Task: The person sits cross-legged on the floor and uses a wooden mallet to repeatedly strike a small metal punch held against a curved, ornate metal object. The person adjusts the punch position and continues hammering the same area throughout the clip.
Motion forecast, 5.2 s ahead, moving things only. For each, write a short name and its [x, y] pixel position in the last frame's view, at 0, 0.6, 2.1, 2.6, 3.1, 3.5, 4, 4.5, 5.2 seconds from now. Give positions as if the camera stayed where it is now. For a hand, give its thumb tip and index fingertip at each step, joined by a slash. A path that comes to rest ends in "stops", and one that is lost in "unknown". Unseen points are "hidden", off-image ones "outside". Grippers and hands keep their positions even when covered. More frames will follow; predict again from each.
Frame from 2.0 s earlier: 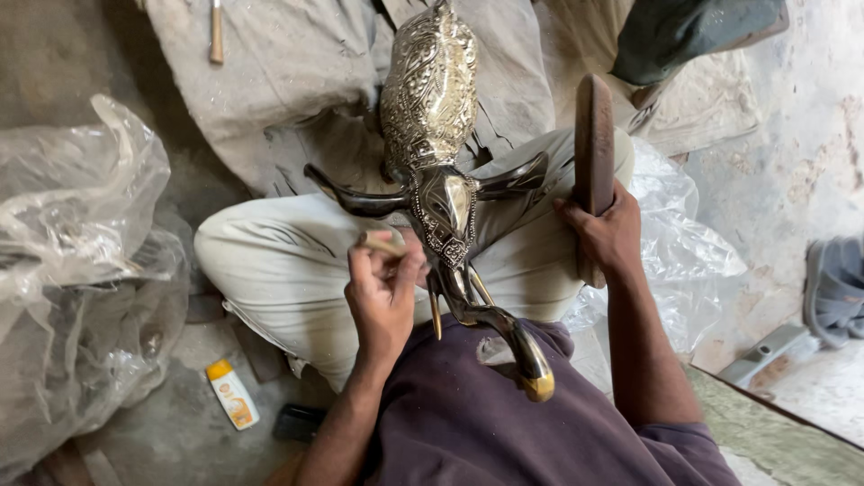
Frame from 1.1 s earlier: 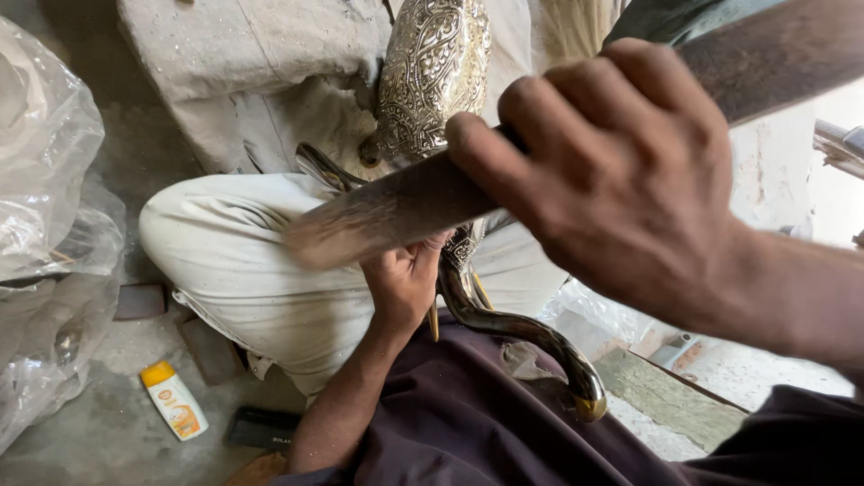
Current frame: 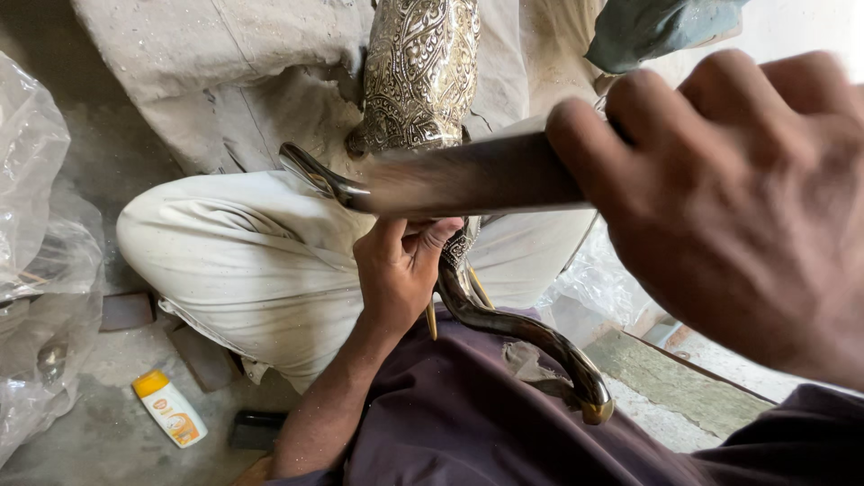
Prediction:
wooden mallet stick: [607, 165] [631, 178] [634, 261] [612, 278] [681, 291] [617, 264] [622, 265] [586, 289] [657, 280]
small metal punch: [419, 224] [425, 222] [517, 243] [522, 256] [519, 260] [516, 226] [529, 265] [523, 276] [525, 260]
left hand: [450, 225]/[435, 211] [457, 227]/[440, 200] [495, 250]/[521, 232] [494, 249]/[527, 241] [490, 251]/[526, 246] [493, 248]/[520, 215] [492, 254]/[531, 245] [483, 242]/[516, 249] [486, 251]/[523, 244]
right hand: [589, 157]/[585, 120] [633, 181]/[621, 138] [631, 262]/[654, 261] [634, 269]/[638, 277] [635, 322]/[650, 278] [598, 286]/[613, 275] [611, 265]/[631, 264] [595, 266]/[606, 265] [597, 280]/[617, 264]

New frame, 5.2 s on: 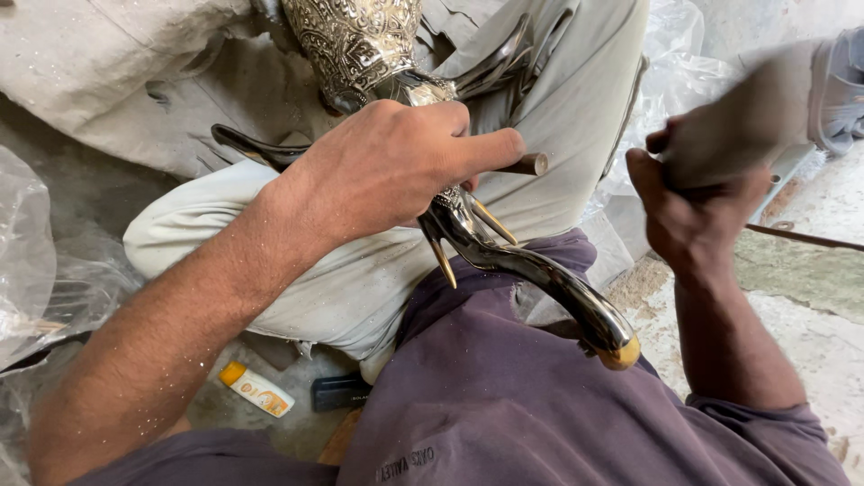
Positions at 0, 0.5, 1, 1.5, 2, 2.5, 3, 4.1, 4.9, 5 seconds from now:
wooden mallet stick: [729, 132] [752, 134] [728, 125] [724, 131] [730, 140] [706, 134] [767, 113] [722, 82] [639, 113] [650, 76]
small metal punch: [517, 163] [515, 158] [513, 154] [506, 157] [502, 152] [498, 149] [495, 146] [492, 142] [460, 149] [372, 159]
left hand: [468, 167]/[508, 144] [475, 175]/[507, 142] [477, 174]/[510, 137] [480, 186]/[509, 146] [483, 186]/[495, 145] [483, 177]/[492, 139] [479, 177]/[492, 140] [459, 165]/[479, 134] [441, 160]/[446, 140] [411, 179]/[385, 148]
right hand: [642, 157]/[666, 128] [651, 159]/[696, 124] [661, 157]/[689, 128] [644, 148]/[689, 123] [651, 160]/[696, 122] [638, 164]/[672, 128] [642, 164]/[682, 124] [650, 146]/[670, 122] [672, 114]/[687, 92] [658, 109]/[681, 69]

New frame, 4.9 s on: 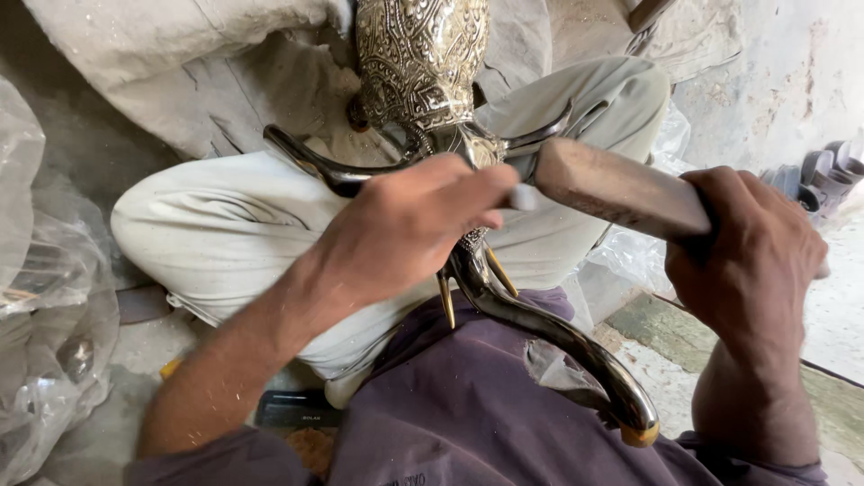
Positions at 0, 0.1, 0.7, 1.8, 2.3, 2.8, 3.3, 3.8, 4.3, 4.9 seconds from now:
wooden mallet stick: [655, 203] [673, 176] [790, 124] [723, 259] [696, 250] [660, 242] [717, 245] [727, 244] [732, 251] [688, 160]
small metal punch: [513, 197] [435, 186] [411, 202] [562, 249] [558, 251] [561, 246] [560, 243] [561, 239] [558, 239] [480, 187]
left hand: [491, 202]/[503, 186] [466, 213]/[451, 180] [447, 213]/[423, 188] [519, 215]/[539, 215] [515, 214]/[540, 214] [503, 206]/[535, 211] [508, 202]/[541, 208] [505, 199]/[547, 205] [508, 199]/[548, 206] [489, 217]/[492, 175]
right hand: [681, 211]/[699, 196] [673, 204]/[700, 177] [721, 175]/[769, 142] [656, 208]/[689, 208] [656, 207]/[695, 205] [669, 194]/[688, 197] [659, 203]/[695, 196] [659, 206]/[700, 193] [661, 206]/[702, 195] [618, 221]/[659, 196]

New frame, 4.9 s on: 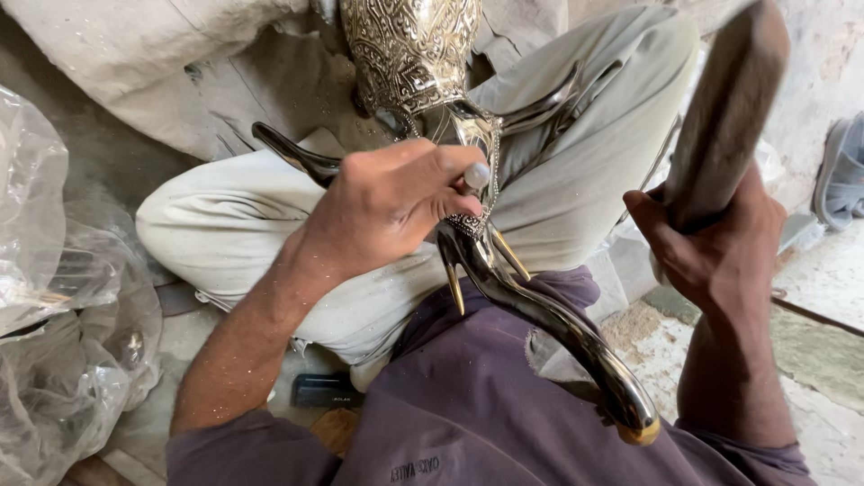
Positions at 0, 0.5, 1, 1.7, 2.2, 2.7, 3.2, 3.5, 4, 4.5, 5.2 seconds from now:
wooden mallet stick: [720, 128] [816, 169] [804, 117] [714, 67] [842, 122] [860, 137] [743, 154] [843, 136] [729, 175] [776, 179] [736, 74]
small metal punch: [473, 180] [509, 201] [448, 176] [437, 183] [499, 178] [536, 191] [538, 193] [551, 190] [561, 188] [553, 187] [477, 164]
left hand: [484, 211]/[483, 167] [491, 213]/[513, 185] [480, 194]/[457, 160] [471, 188]/[445, 177] [503, 198]/[506, 170] [494, 183]/[523, 169] [503, 191]/[528, 172] [506, 187]/[532, 168] [514, 181]/[551, 165] [504, 182]/[543, 168] [499, 190]/[481, 147]
right hand: [638, 202]/[686, 171] [701, 216]/[795, 120] [762, 170]/outside [778, 107]/outside [773, 121]/[847, 37] [732, 147]/[800, 95] [730, 141]/[755, 110] [726, 159]/[770, 126] [738, 173]/[761, 155] [713, 180]/[769, 150] [684, 183]/[754, 155]

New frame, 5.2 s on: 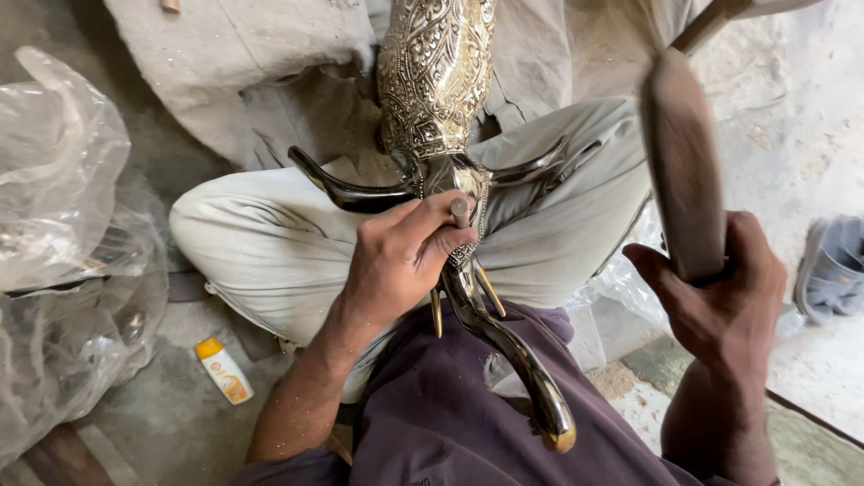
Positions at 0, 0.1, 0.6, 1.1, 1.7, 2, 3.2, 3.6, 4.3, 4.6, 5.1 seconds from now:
wooden mallet stick: [684, 173] [731, 169] [516, 160] [509, 160] [523, 193] [536, 207] [509, 151] [548, 180] [578, 191] [573, 193] [527, 169]
left hand: [474, 237]/[464, 200] [476, 234]/[465, 205] [476, 233]/[460, 211] [473, 236]/[459, 214] [473, 234]/[473, 204] [466, 238]/[462, 215] [468, 214]/[450, 200] [462, 223]/[456, 200] [469, 225]/[460, 202] stops
right hand: [637, 255]/[697, 241] [624, 245]/[648, 236] [600, 210]/[620, 148] [608, 202]/[617, 160] [624, 213]/[632, 177] [625, 205]/[626, 195] [611, 188]/[605, 110] [613, 168]/[585, 133] [618, 184]/[599, 135] [610, 187]/[591, 147] [629, 207]/[628, 143]

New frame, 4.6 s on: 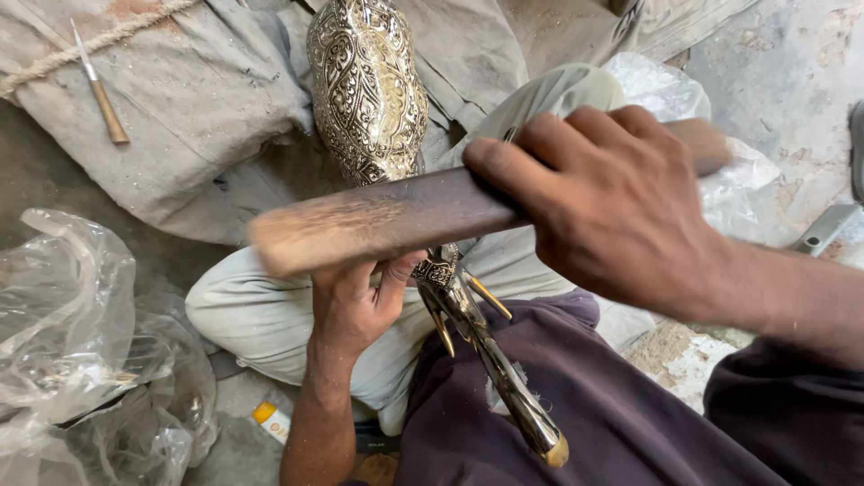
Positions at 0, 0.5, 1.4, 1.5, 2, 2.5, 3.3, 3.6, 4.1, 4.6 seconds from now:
wooden mallet stick: [493, 197] [424, 205] [517, 197] [469, 223] [467, 244] [441, 236] [392, 248] [475, 208] [360, 229] [485, 200]
left hand: [419, 254]/[408, 238] [425, 257]/[414, 235] [425, 256]/[410, 240] [402, 273]/[389, 259] [402, 280]/[398, 267] [397, 273]/[393, 265] [406, 268]/[400, 263] [409, 266]/[399, 262] [417, 261]/[395, 269] [422, 271]/[409, 257]
right hand: [528, 177]/[490, 150] [539, 200]/[503, 148] [557, 194]/[519, 159] [560, 212]/[520, 159] [468, 207]/[435, 185] [493, 193]/[431, 190] [505, 198]/[462, 175] [528, 191]/[473, 167] [458, 228]/[407, 191] [493, 173]/[472, 164]

